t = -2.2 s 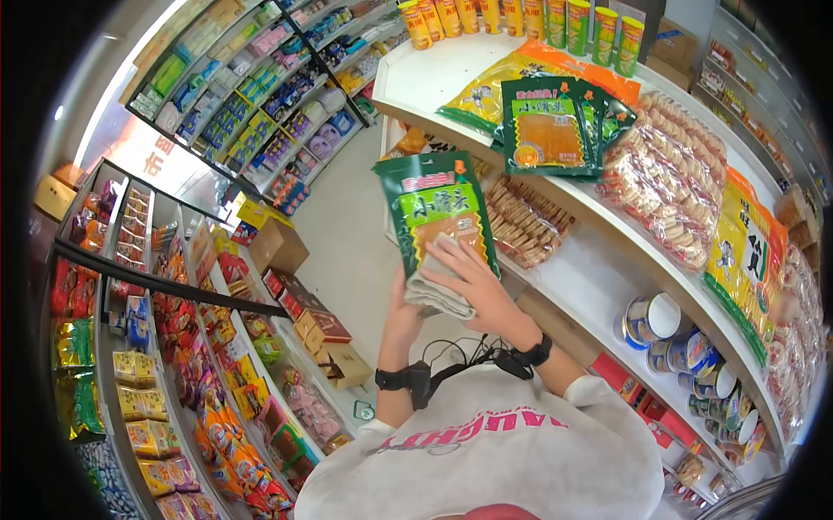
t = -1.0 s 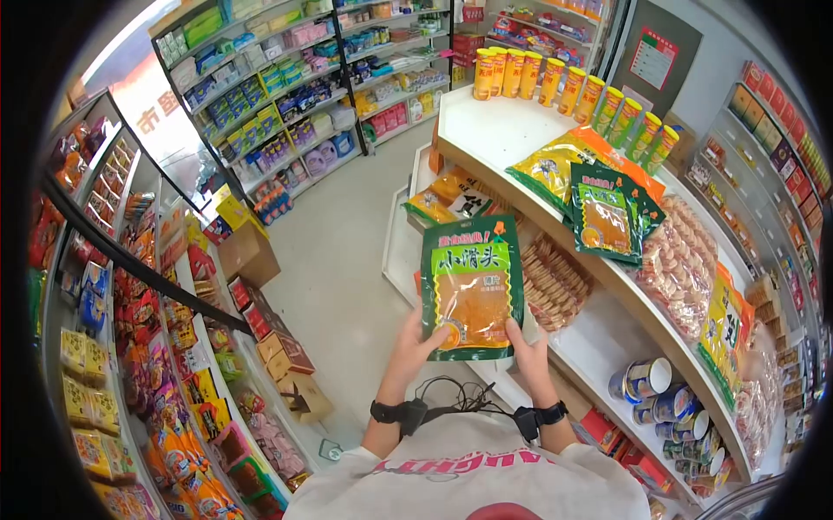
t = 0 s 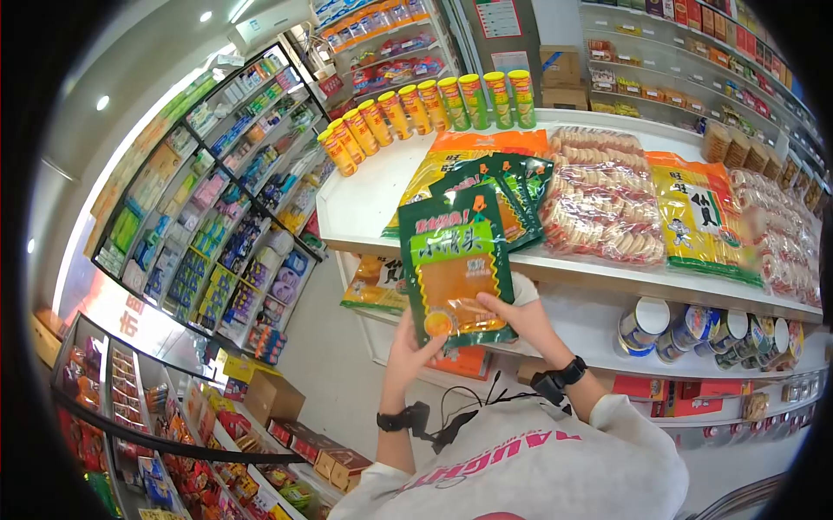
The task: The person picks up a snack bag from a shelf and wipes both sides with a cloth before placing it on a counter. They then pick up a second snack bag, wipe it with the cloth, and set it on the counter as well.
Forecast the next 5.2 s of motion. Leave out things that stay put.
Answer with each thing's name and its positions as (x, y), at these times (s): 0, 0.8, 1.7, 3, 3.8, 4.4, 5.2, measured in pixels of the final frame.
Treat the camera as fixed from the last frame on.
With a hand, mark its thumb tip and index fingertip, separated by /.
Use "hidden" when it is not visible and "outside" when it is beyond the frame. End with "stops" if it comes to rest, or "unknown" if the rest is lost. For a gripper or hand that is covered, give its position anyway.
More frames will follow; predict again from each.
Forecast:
green snack bag: (458, 266) (470, 214) (478, 209) (494, 215) stops
grey cloth: (523, 291) (463, 224) (479, 223) (447, 503) outside outside outside
left hand: (443, 334)/(426, 301) (393, 362)/(400, 358) (373, 469)/(377, 461) outside unknown
right hand: (484, 296)/(486, 282) (485, 243)/(466, 211) (469, 232)/(470, 206) (451, 510)/(441, 483) outside outside outside

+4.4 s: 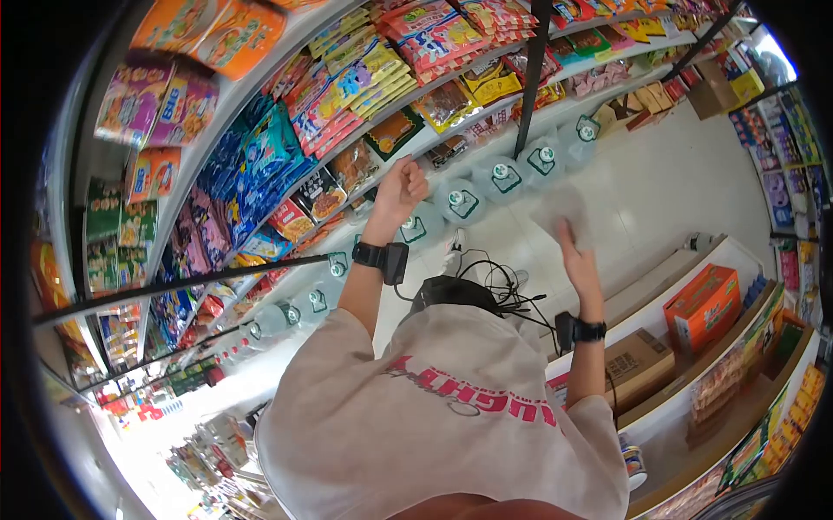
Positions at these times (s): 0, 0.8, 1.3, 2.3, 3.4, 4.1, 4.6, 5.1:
green snack bag: (393, 133) (389, 142) (398, 128) (571, 174) (530, 124) (538, 171) (534, 151) (546, 146)
grey cloth: (562, 214) (408, 130) (398, 130) (612, 240) (556, 192) (559, 51) (624, 92) (526, 140)
left hand: (409, 158)/(406, 177) (383, 159)/(385, 156) (394, 149)/(398, 150) (517, 200)/(528, 179) (445, 114)/(528, 104) (515, 132)/(559, 141) (490, 138)/(536, 164) (495, 150)/(540, 157)
right hand: (562, 224)/(565, 212) (400, 136)/(409, 122) (397, 138)/(405, 133) (610, 239)/(609, 233) (539, 219)/(584, 173) (533, 68)/(544, 13) (600, 98)/(623, 81) (502, 178)/(522, 133)

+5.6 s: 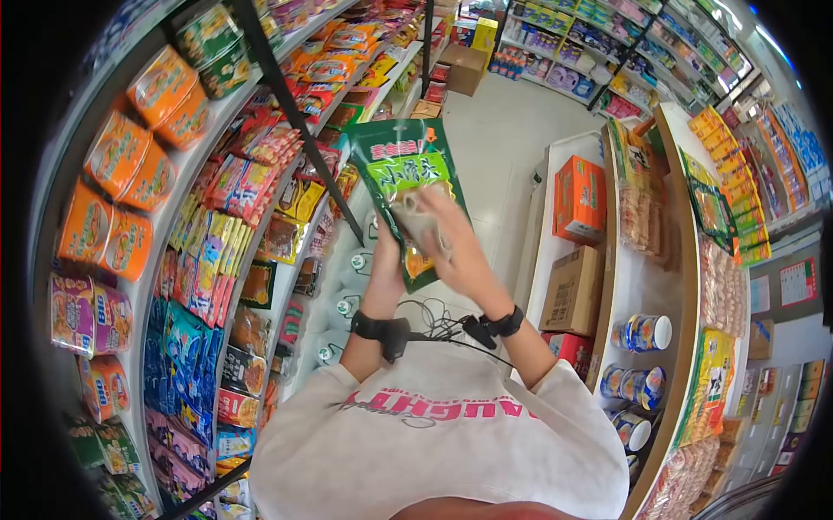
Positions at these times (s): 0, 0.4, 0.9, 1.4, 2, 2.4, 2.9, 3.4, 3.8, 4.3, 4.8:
green snack bag: (410, 195) (497, 201) (546, 202) (494, 143) (448, 110) (512, 131) (545, 118) (626, 161) (641, 149) (602, 85) (584, 78)
grey cloth: (419, 221) (516, 237) (584, 262) (520, 177) (427, 117) (472, 75) (544, 144) (639, 205) (639, 191) (596, 93) (609, 114)
left hand: (379, 211)/(409, 197) (471, 210)/(490, 201) (512, 193)/(516, 190) (468, 151)/(499, 151) (411, 129)/(436, 131) (465, 139)/(486, 162) (522, 113)/(544, 131) (612, 141)/(610, 158) (621, 147)/(615, 135) (582, 75)/(598, 90) (571, 70)/(581, 80)
right hand: (427, 239)/(422, 205) (506, 262)/(510, 225) (578, 245)/(570, 232) (508, 200)/(517, 163) (416, 137)/(417, 103) (468, 87)/(473, 63) (534, 157)/(541, 132) (634, 192)/(632, 184) (626, 177)/(636, 170) (589, 99)/(594, 84) (605, 107)/(603, 112)

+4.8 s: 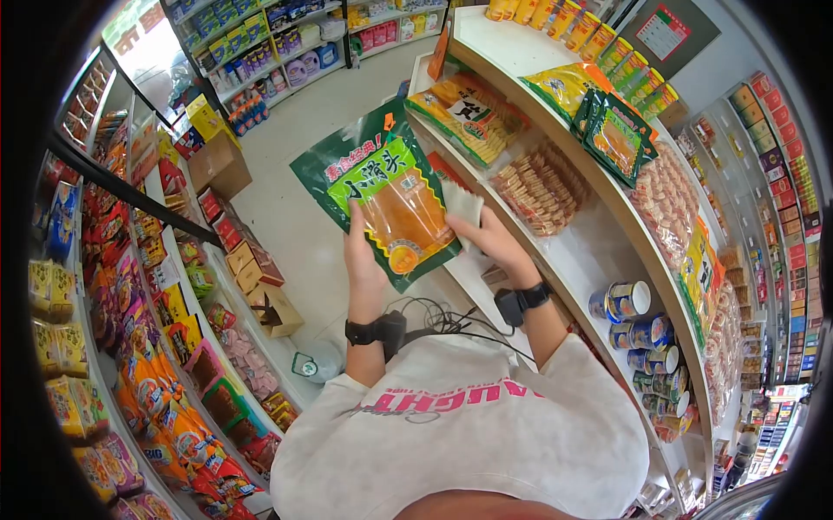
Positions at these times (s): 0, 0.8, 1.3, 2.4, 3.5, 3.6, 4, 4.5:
green snack bag: (381, 199) (545, 142) (594, 193) (633, 143) (625, 149) stops
grey cloth: (462, 212) (606, 175) (655, 184) (639, 147) (499, 258) (499, 278) (486, 356) (433, 477)
left hand: (352, 204)/(374, 190) (534, 179)/(529, 163) (563, 206)/(562, 197) (506, 142)/(507, 143) (487, 281)/(477, 279) (489, 295)/(478, 300) (472, 369)/(463, 367) (429, 488)/(412, 479)
right hand: (451, 215)/(446, 206) (602, 174)/(594, 166) (651, 177)/(648, 170) (628, 152)/(643, 141) (509, 252)/(483, 244) (508, 270)/(485, 260) (488, 361)/(473, 352) (440, 489)/(432, 480)

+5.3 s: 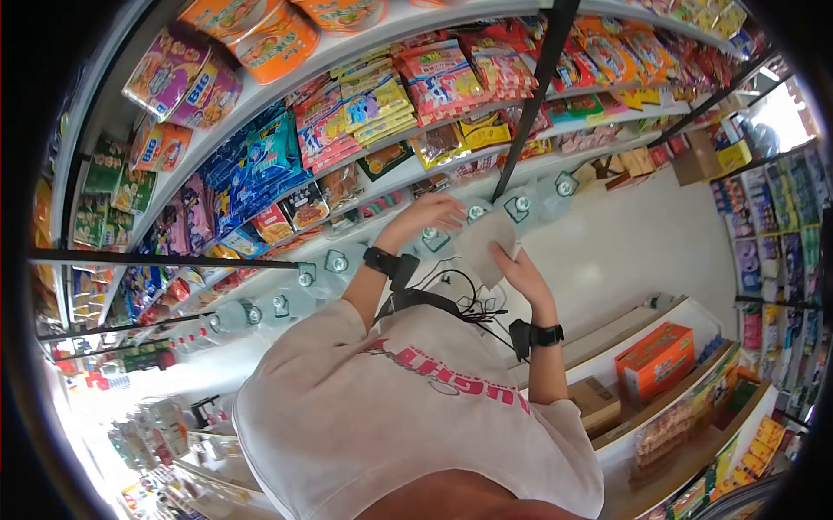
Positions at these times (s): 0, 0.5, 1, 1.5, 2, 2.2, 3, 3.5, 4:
green snack bag: (385, 159) (385, 159) (385, 159) (386, 163) (395, 162) (391, 164) (529, 213) (648, 285) (617, 221)
grey cloth: (487, 244) (416, 209) (386, 170) (394, 165) (390, 168) (392, 165) (556, 277) (561, 294) (556, 284)
left hand: (454, 204)/(463, 210) (389, 185)/(395, 187) (381, 173)/(381, 165) (390, 178)/(385, 166) (380, 165)/(383, 167) (368, 163)/(373, 167) (495, 208)/(513, 213) (595, 229)/(629, 266) (568, 181)/(617, 223)
right hand: (493, 242)/(487, 237) (419, 206)/(422, 207) (388, 175)/(393, 158) (391, 170)/(396, 162) (394, 168)/(398, 163) (395, 167)/(397, 162) (555, 284)/(567, 278) (533, 305)/(578, 285) (520, 288)/(565, 269)

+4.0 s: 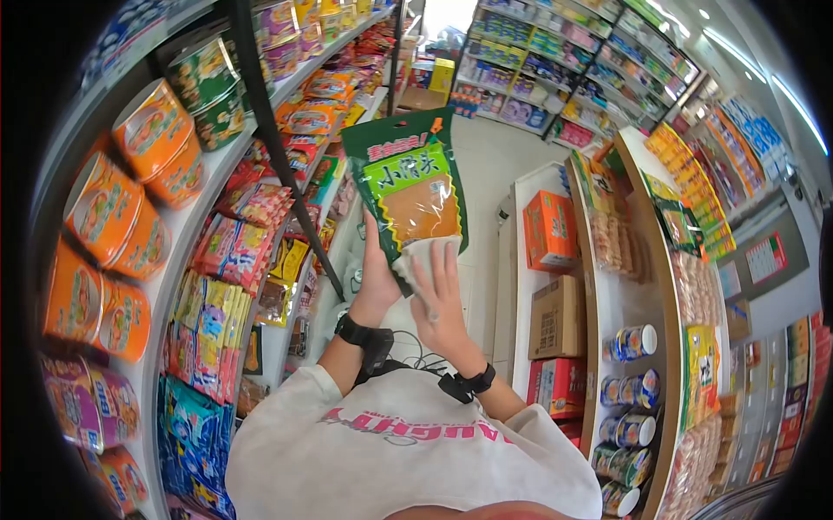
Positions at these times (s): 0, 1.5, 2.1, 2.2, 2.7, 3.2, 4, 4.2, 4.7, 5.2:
green snack bag: (409, 195) (444, 233) (381, 243) (367, 239) (359, 228) (429, 221) (527, 246) (519, 235) (498, 207) (483, 195)
grey cloth: (427, 264) (476, 156) (417, 214) (429, 236) (384, 281) (438, 262) (546, 222) (532, 234) (526, 187) (516, 204)
left hand: (366, 213)/(413, 199) (403, 242)/(413, 243) (338, 248)/(360, 240) (323, 255)/(344, 246) (344, 247)/(362, 229) (397, 234)/(417, 227) (516, 249)/(507, 243) (508, 252)/(501, 246) (478, 205)/(479, 206) (459, 179)/(477, 194)
right hand: (416, 293)/(420, 251) (468, 170)/(466, 145) (400, 232)/(403, 211) (410, 232)/(403, 225) (380, 288)/(375, 254) (437, 276)/(434, 243) (545, 227)/(534, 216) (528, 228)/(521, 221) (530, 181)/(518, 184) (510, 199)/(523, 184)

